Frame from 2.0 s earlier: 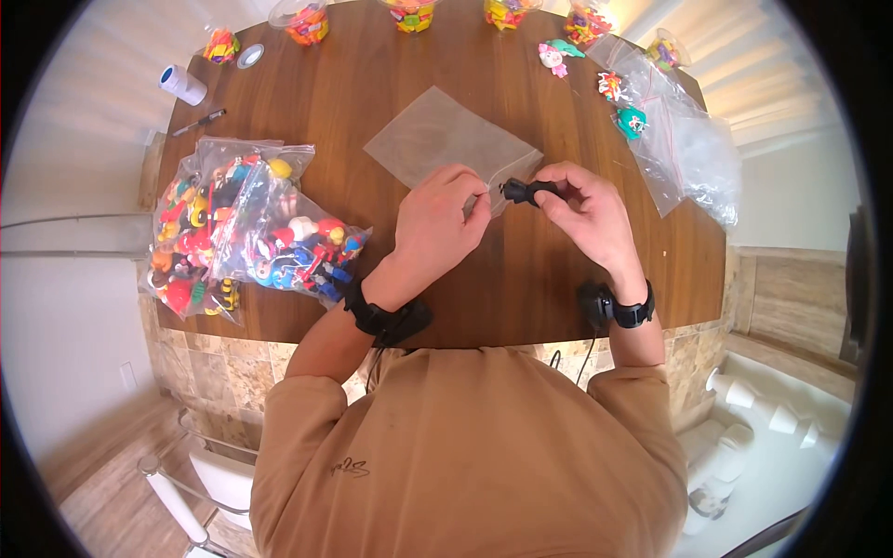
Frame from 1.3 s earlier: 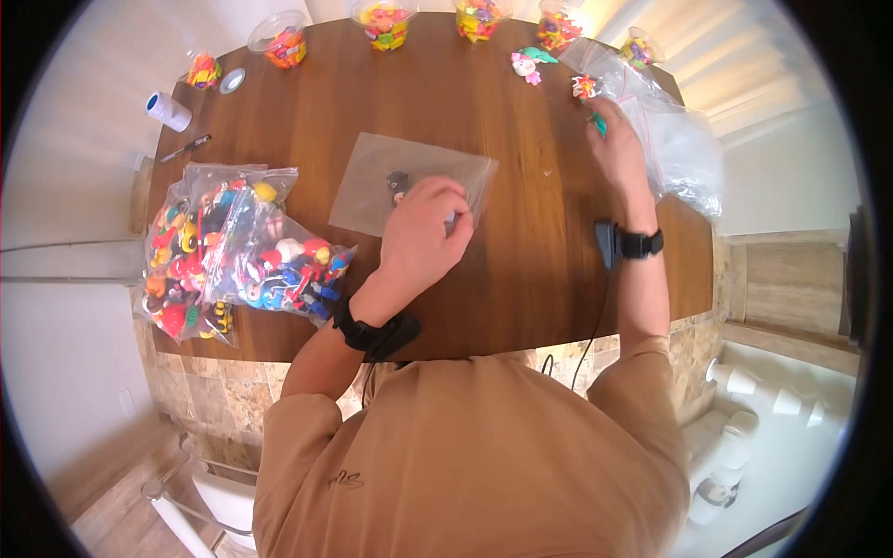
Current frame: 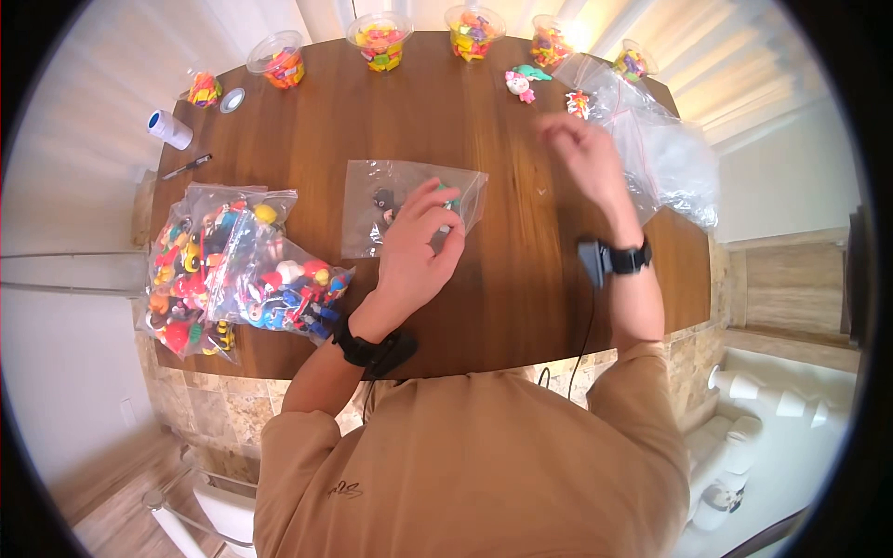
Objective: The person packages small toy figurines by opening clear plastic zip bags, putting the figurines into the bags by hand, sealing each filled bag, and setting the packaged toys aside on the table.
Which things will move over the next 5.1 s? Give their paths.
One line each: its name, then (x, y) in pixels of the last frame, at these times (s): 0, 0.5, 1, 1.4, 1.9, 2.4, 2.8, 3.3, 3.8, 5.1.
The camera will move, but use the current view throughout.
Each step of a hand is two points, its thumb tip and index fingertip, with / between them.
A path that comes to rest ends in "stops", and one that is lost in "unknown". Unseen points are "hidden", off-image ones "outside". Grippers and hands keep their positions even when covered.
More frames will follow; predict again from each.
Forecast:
clear plastic zip bag: (409, 205) (402, 200) (397, 202) (380, 208) (371, 217) (388, 212) (371, 220) (368, 223) (390, 215) (400, 217)
black figurine: (384, 205) (389, 207) (390, 204) (382, 206) (369, 209) (387, 209) (372, 214) (365, 217) (384, 211) (386, 211)
dark teal figurine: (448, 199) (431, 202) (438, 208) (428, 208) (416, 209) (406, 210) (400, 231) (402, 220) (403, 209) (424, 212)
red and white figurine: (576, 103) (575, 102) (485, 228) (443, 240) hidden hidden hidden hidden (392, 239) (400, 233)
pink and white figurine: (520, 86) (520, 86) (520, 86) (520, 86) (520, 86) (512, 84) (499, 177) hidden hidden hidden
mint green frog-costume figurine: (532, 73) (532, 73) (532, 73) (532, 73) (532, 73) (532, 73) (532, 73) (532, 73) (531, 73) (535, 135)
left hand: (454, 228)/(452, 224) (462, 248)/(457, 247) (462, 233)/(461, 228) (456, 230)/(454, 230) (452, 229)/(447, 230) (457, 245)/(456, 239) (446, 223)/(443, 218) (449, 229)/(444, 226) (456, 246)/(455, 238) (460, 259)/(462, 249)
right hand: (551, 146)/(536, 124) (581, 111)/(574, 99) (496, 230)/(481, 214) (466, 240)/(452, 221) (469, 225)/(455, 225) (515, 96)/(508, 78) (505, 168)/(492, 155) (453, 223)/(443, 203) (536, 79)/(525, 60) (536, 168)/(517, 122)

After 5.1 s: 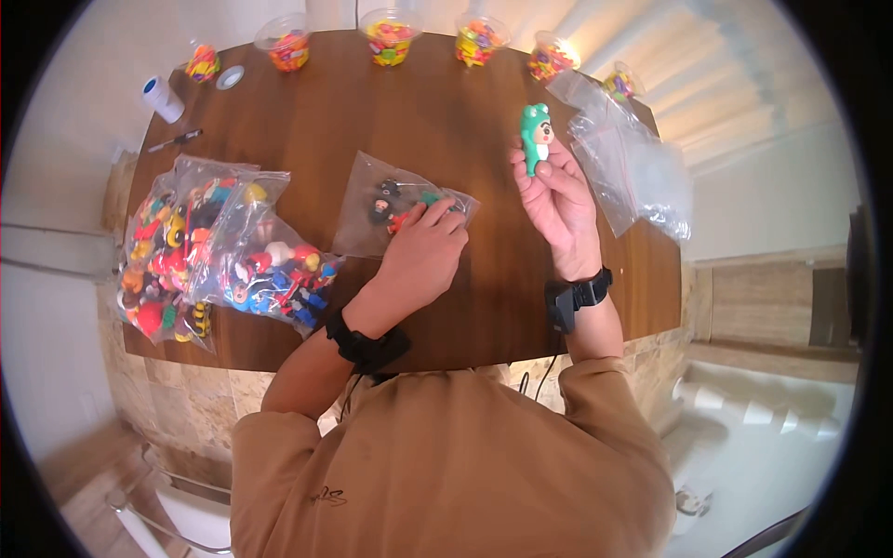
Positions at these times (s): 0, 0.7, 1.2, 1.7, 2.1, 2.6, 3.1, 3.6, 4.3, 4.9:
mint green frog-costume figurine: (537, 138) (532, 180) (517, 192) (519, 194) (525, 191) (510, 191) stops
right hand: (543, 166)/(528, 123) (517, 201)/(531, 158) (527, 193)/(515, 166) (535, 188)/(522, 172) (542, 185)/(526, 179) (511, 203)/(513, 178) (506, 205)/(508, 187) (507, 204)/(511, 179) (499, 200)/(508, 180) (500, 200)/(507, 182)

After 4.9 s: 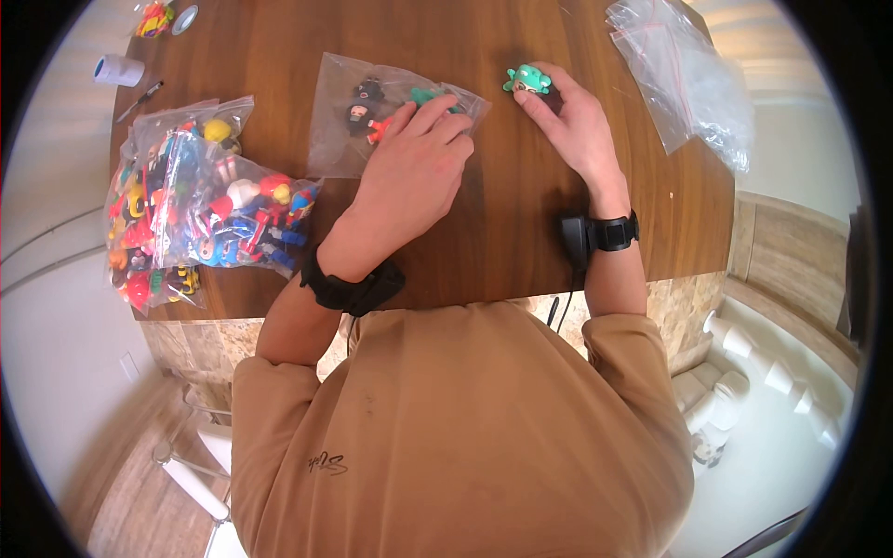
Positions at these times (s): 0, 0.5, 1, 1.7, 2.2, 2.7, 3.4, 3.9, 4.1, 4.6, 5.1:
clear plastic zip bag: (385, 112) (385, 112) hidden hidden (385, 112) (399, 117) (438, 139) (447, 162) (426, 168) (424, 148) (415, 177)
dark teal figurine: (424, 98) (424, 97) hidden hidden (425, 97) (452, 103) hidden hidden hidden hidden hidden
red and white figurine: (378, 131) (377, 130) hidden hidden (378, 130) (432, 139) (461, 163) (433, 179) (415, 183) hidden hidden
pink and white figurine: hidden hidden hidden hidden hidden hidden hidden hidden hidden (462, 163) (427, 211)
mint green frog-costume figurine: (527, 81) (528, 80) (528, 80) (528, 73) (532, 75) (531, 120) (471, 119) (470, 139) (443, 144) (409, 177) (383, 218)
right hand: (518, 95)/(528, 73) (517, 102)/(532, 71) (517, 104)/(531, 70) (518, 105)/(541, 57) (526, 86)/(539, 61) (535, 122)/(520, 87) (494, 124)/(470, 101) (480, 197)/(470, 110) (476, 168)/(459, 125) (523, 160)/(515, 147) (547, 165)/(539, 151)

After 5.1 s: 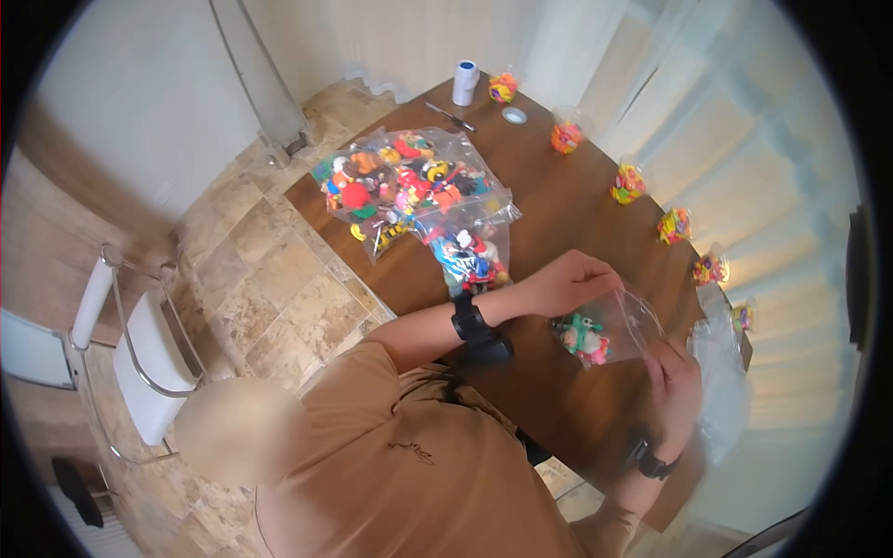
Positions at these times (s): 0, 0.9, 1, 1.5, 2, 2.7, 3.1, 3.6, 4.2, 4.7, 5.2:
clear plastic zip bag: (603, 328) (615, 348) (623, 343) (640, 342) (643, 334) (643, 339) (643, 341) (640, 341) (643, 343) (644, 346) (637, 332)
pink and white figurine: (594, 345) (612, 353) (622, 345) (642, 348) (644, 343) (645, 343) (644, 345) (642, 346) (643, 349) (644, 352) hidden
mint green frog-costume figurine: (573, 333) (595, 345) (605, 338) (635, 340) hidden hidden hidden hidden hidden hidden hidden
left hand: (615, 288)/(617, 298) (622, 345)/(613, 332) (623, 341)/(615, 329) (637, 331)/(640, 324) (643, 332)/(647, 327) (648, 330)/(648, 326) (645, 335)/(648, 330) (641, 336)/(644, 332) (639, 338)/(643, 332) (643, 341)/(647, 335) (644, 342)/(647, 338)

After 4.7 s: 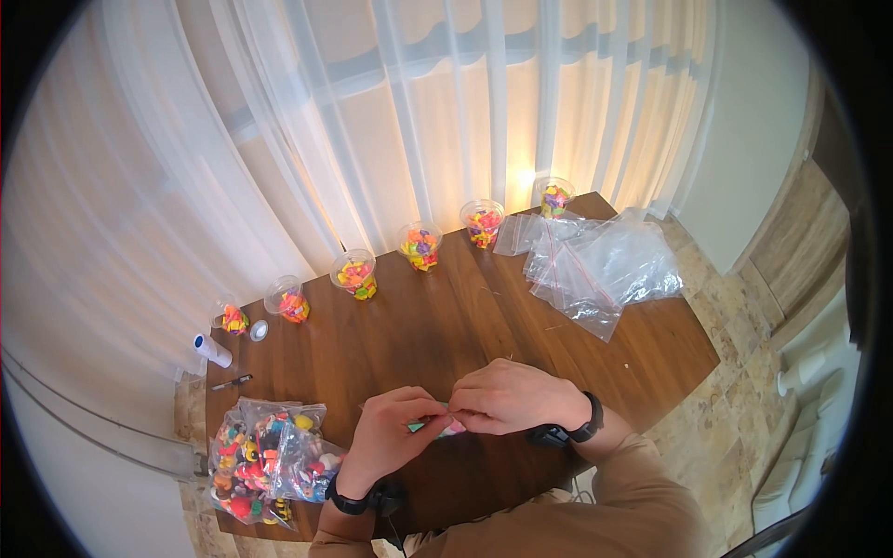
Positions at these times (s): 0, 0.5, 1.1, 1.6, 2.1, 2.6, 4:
clear plastic zip bag: (448, 424) (431, 423) (428, 420) (431, 416) (433, 415) (434, 416) (426, 426)
left hand: (445, 421)/(442, 413) (447, 419)/(444, 417) (435, 415)/(435, 409) (439, 413)/(438, 409) (442, 412)/(439, 407) (441, 413)/(440, 409) (381, 419)/(377, 412)
right hand: (461, 419)/(463, 412) (463, 419)/(470, 411) (465, 409)/(464, 404) (463, 406)/(462, 403) (467, 405)/(463, 402) (465, 406)/(467, 405) (467, 396)/(472, 391)

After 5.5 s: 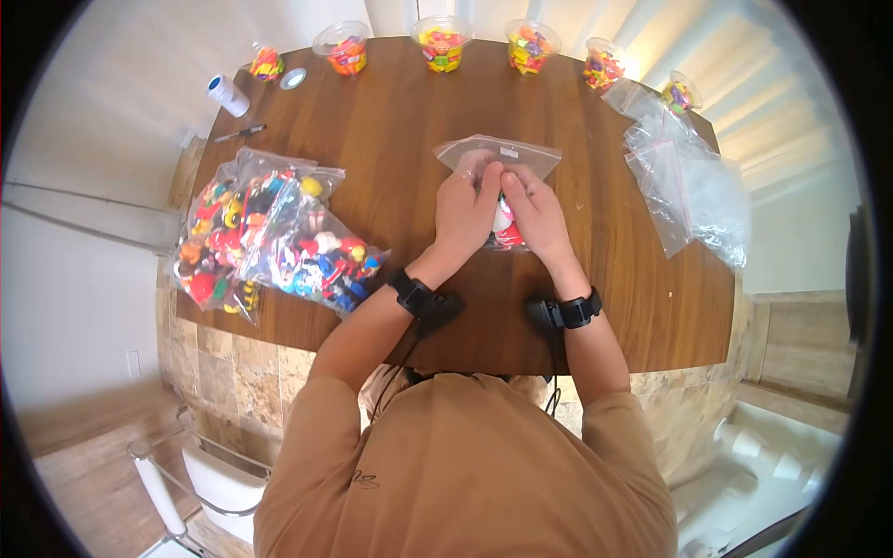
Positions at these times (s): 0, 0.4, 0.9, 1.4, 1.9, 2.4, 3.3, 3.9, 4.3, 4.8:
left hand: (497, 166)/(495, 163) (501, 167)/(502, 179) (495, 170)/(497, 182) (496, 181)/(497, 185) (499, 187)/(497, 185) (498, 184)/(497, 184) (500, 185)/(497, 186) (496, 184)/(495, 189) stops
right hand: (503, 177)/(493, 170) (512, 177)/(502, 187) (519, 172)/(503, 182) (514, 175)/(502, 185) (511, 176)/(503, 187) (510, 179)/(498, 188) (513, 178)/(500, 185) (513, 174)/(508, 189) (513, 176)/(504, 189) (511, 175)/(498, 186)

